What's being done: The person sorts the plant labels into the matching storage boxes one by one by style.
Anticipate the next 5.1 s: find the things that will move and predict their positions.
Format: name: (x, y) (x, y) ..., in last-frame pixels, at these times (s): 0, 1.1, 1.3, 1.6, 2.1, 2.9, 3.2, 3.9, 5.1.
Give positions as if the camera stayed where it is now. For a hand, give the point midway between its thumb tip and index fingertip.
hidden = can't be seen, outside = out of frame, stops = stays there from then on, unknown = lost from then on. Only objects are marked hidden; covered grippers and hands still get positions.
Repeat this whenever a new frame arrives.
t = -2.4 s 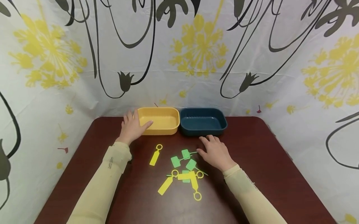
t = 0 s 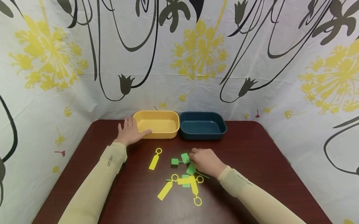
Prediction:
green T-shaped plant label: (176, 162) (187, 144) (189, 140) (190, 132) (193, 123) (192, 123) (192, 122) (192, 127) (192, 127)
right hand: (195, 161) (206, 148) (207, 145) (208, 138) (208, 127) (205, 124) (207, 127) (207, 127) (198, 128)

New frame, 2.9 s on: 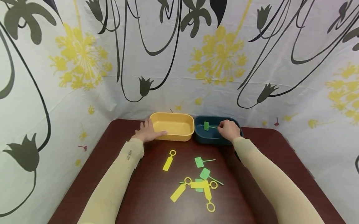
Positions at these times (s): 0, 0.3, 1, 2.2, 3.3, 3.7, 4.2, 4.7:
right hand: (221, 129) (222, 132) (223, 131) (214, 132) (209, 162) (211, 162) (214, 165) (215, 168)

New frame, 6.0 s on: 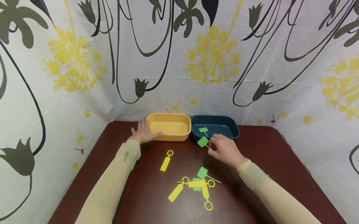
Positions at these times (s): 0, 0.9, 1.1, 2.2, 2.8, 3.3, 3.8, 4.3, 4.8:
green T-shaped plant label: (204, 142) (205, 127) (207, 125) (214, 118) (219, 120) (220, 122) (218, 124) (216, 126) (215, 127)
right hand: (213, 149) (215, 134) (215, 131) (221, 124) (225, 125) (225, 127) (224, 128) (222, 130) (220, 131)

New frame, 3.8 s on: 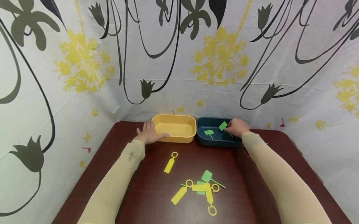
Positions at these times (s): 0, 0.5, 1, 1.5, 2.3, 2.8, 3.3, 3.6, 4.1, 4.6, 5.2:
right hand: (230, 131) (228, 132) (226, 134) (228, 132) (227, 129) (226, 129) (221, 131) (220, 132) (220, 137) (219, 145) (218, 155)

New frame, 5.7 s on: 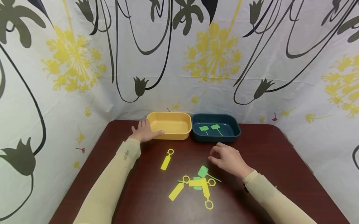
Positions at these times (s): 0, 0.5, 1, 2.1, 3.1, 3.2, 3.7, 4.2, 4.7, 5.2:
green T-shaped plant label: (204, 172) (204, 172) (204, 172) (204, 172) (206, 167) (206, 167) (207, 160) (208, 155) (209, 149) (210, 142)
right hand: (213, 158) (212, 165) (212, 172) (215, 175) (216, 172) (216, 171) (216, 166) (216, 161) (217, 154) (218, 149)

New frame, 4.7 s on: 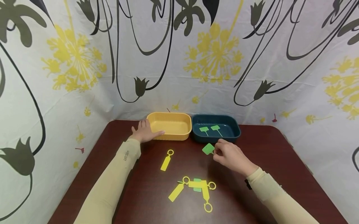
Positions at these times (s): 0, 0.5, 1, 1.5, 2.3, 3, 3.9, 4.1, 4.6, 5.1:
green T-shaped plant label: (209, 149) (210, 143) (214, 138) (215, 133) (217, 121) (215, 122) (212, 128) (212, 128) (212, 130) (211, 132)
right hand: (217, 155) (219, 149) (222, 144) (224, 139) (225, 127) (222, 127) (218, 133) stops

